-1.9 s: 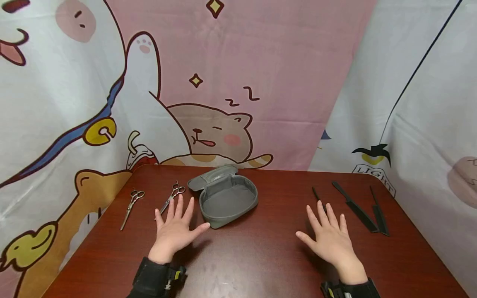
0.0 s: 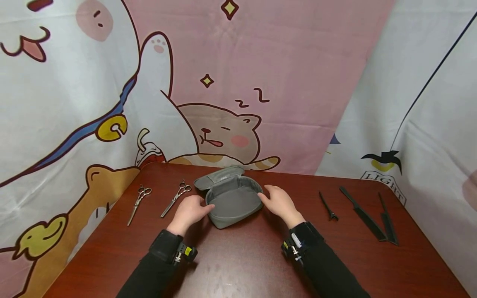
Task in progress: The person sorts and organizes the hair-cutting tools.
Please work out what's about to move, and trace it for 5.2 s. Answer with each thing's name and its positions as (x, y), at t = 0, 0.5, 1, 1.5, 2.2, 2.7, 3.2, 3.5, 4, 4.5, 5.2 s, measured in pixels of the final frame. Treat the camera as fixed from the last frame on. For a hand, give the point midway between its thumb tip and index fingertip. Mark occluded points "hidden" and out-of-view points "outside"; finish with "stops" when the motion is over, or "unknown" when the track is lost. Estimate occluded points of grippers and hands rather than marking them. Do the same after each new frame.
gray zippered storage case: (232, 198) (231, 197) (239, 200) (259, 204) (264, 215) stops
left hand: (211, 211) (206, 211) (213, 206) (232, 203) (237, 212) (236, 215) (233, 210) (220, 205) (191, 198) (178, 199) (172, 206)
right hand: (265, 192) (264, 194) (275, 201) (299, 214) (303, 230) (300, 230) (301, 225) (300, 217) (290, 208) (274, 208) (251, 215)

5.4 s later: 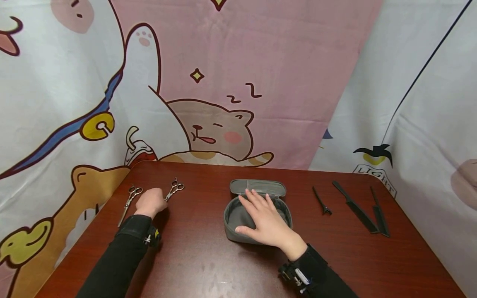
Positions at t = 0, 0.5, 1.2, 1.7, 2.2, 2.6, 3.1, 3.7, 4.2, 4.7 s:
silver thinning shears: (169, 195) (170, 195) (169, 190) (176, 190) (190, 184) (202, 187) (207, 191) (215, 194) (232, 181) (236, 186)
left hand: (164, 206) (165, 207) (165, 205) (174, 201) (190, 196) (203, 198) (210, 202) (215, 205) (215, 201) (215, 191)
right hand: (240, 213) (220, 207) (210, 207) (204, 204) (205, 196) (209, 190) (212, 190) (216, 193) (231, 186) (239, 187)

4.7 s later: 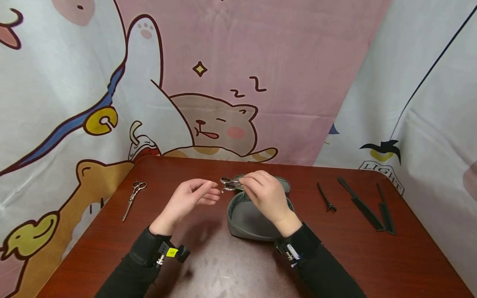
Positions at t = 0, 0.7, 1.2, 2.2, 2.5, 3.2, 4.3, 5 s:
silver thinning shears: (238, 185) (236, 198) (237, 198) (230, 194) (225, 193) (214, 188) (216, 180) (220, 171)
left hand: (218, 187) (227, 197) (230, 197) (216, 193) (210, 192) (198, 187) (202, 178) (206, 169)
right hand: (242, 184) (241, 195) (242, 197) (288, 180) (294, 181) (292, 185) (291, 182) (291, 180)

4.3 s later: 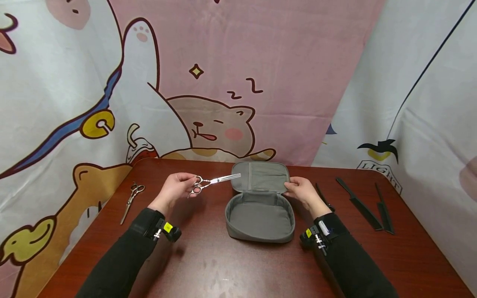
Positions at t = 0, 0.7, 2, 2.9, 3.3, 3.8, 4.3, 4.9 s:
silver thinning shears: (214, 181) (218, 173) (225, 171) (238, 169) (245, 168) stops
left hand: (199, 180) (203, 171) (211, 166) (223, 164) (229, 160) (232, 162) (232, 168) (234, 169)

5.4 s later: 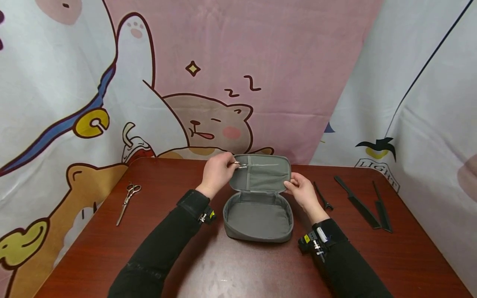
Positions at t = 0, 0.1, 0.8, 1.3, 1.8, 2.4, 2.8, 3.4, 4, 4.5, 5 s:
silver thinning shears: (252, 166) (255, 165) (260, 167) (260, 168) (258, 168) (253, 178) stops
left hand: (238, 166) (240, 165) (247, 163) (244, 163) (242, 169) (235, 188) (233, 204) (230, 204) (227, 201) (200, 194) (171, 186)
right hand: (287, 180) (288, 180) (287, 180) (287, 180) (286, 179) (286, 181) (287, 181) (285, 186) (287, 189) (288, 187) (282, 188)

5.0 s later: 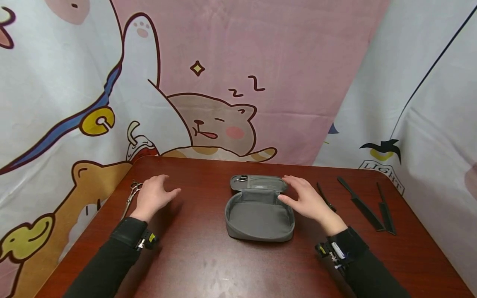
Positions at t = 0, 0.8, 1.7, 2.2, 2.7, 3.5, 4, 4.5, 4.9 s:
silver hair-cutting scissors: (130, 198) (130, 198) (136, 190) (136, 190) (138, 190) (146, 194) (170, 180) (190, 177) (200, 175)
left hand: (174, 185) (146, 189) (134, 200) (129, 200) (132, 199) (146, 196) (170, 180) (188, 175) (201, 177)
right hand: (284, 188) (264, 202) (238, 221) (230, 218) (224, 214) (215, 214) (210, 204) (209, 201) (208, 200)

